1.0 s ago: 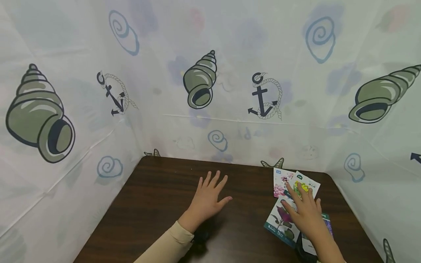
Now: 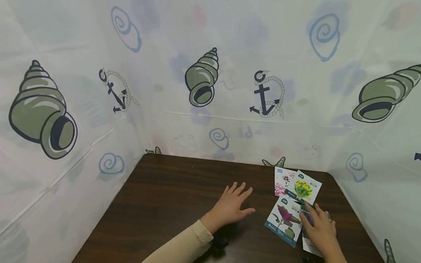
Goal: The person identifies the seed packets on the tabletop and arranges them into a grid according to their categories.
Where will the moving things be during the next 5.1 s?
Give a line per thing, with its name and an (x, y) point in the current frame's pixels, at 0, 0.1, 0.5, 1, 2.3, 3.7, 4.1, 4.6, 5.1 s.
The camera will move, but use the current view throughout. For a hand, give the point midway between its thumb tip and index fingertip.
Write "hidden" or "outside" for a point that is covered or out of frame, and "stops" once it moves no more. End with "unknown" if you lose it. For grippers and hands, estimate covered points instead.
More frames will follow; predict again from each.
purple vegetable seed packet: (285, 220) (285, 220) (285, 220) (286, 218) (273, 213) (258, 203) (251, 198) (247, 195) (239, 188)
left hand: (248, 198) (250, 199) (268, 210) (279, 217) (272, 225) (255, 212) (250, 207) (246, 203) (239, 197)
right hand: (297, 206) (299, 206) (300, 208) (294, 209) (299, 213) stops

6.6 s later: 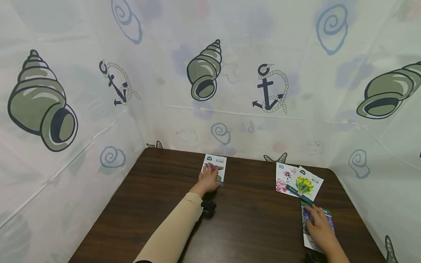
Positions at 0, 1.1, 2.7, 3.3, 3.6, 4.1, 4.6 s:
lavender seed packet: (319, 227) (314, 227) (295, 221) (283, 217) (277, 213) (267, 205) (260, 196)
right hand: (299, 212) (299, 213) (281, 216) (270, 214) (263, 211) (255, 203) (248, 195)

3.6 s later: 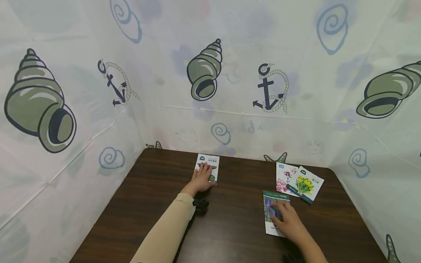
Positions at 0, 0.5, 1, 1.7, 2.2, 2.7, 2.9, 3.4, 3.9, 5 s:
lavender seed packet: (278, 213) (267, 205) (261, 196) (252, 187) (248, 182) (245, 177) (244, 175) (243, 174) (243, 174) (239, 172)
right hand: (264, 211) (256, 203) (249, 195) (241, 187) (237, 181) (233, 176) (232, 175) (232, 173) (233, 175) (230, 173)

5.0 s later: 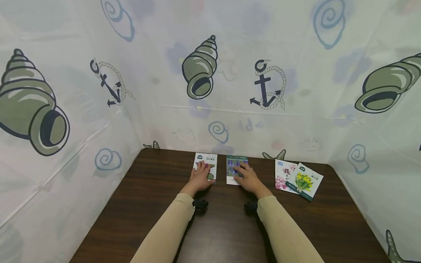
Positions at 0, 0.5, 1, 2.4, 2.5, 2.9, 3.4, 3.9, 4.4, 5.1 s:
yellow flower seed packet: (305, 182) (305, 182) (305, 182) (305, 182) (305, 182) (305, 182) (305, 182) (306, 183) (310, 188) (314, 190)
right hand: (228, 172) (228, 171) (231, 171) (264, 171) (268, 172) (280, 178) (286, 184) (292, 187) (299, 190) (304, 190)

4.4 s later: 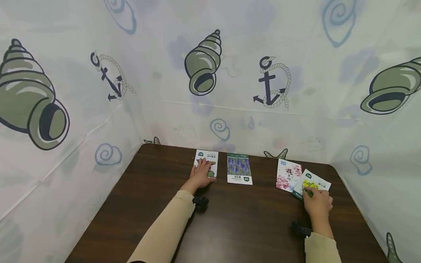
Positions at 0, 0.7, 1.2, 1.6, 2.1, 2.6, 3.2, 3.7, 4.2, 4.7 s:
yellow flower seed packet: (312, 188) (315, 191) (316, 194) (317, 196) (318, 201) (315, 205) (310, 210) (303, 212) (297, 213) (286, 214)
right hand: (300, 190) (305, 191) (307, 193) (307, 196) (307, 201) (304, 205) (297, 209) (290, 213) (284, 214) (273, 215)

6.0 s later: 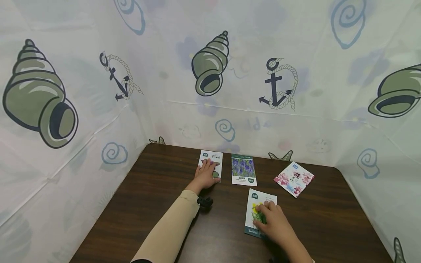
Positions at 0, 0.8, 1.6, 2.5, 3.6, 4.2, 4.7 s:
yellow flower seed packet: (261, 214) (240, 214) (225, 213) (215, 211) (207, 211) stops
right hand: (248, 216) (228, 218) (214, 215) (212, 215) (206, 219) (207, 218) (240, 192)

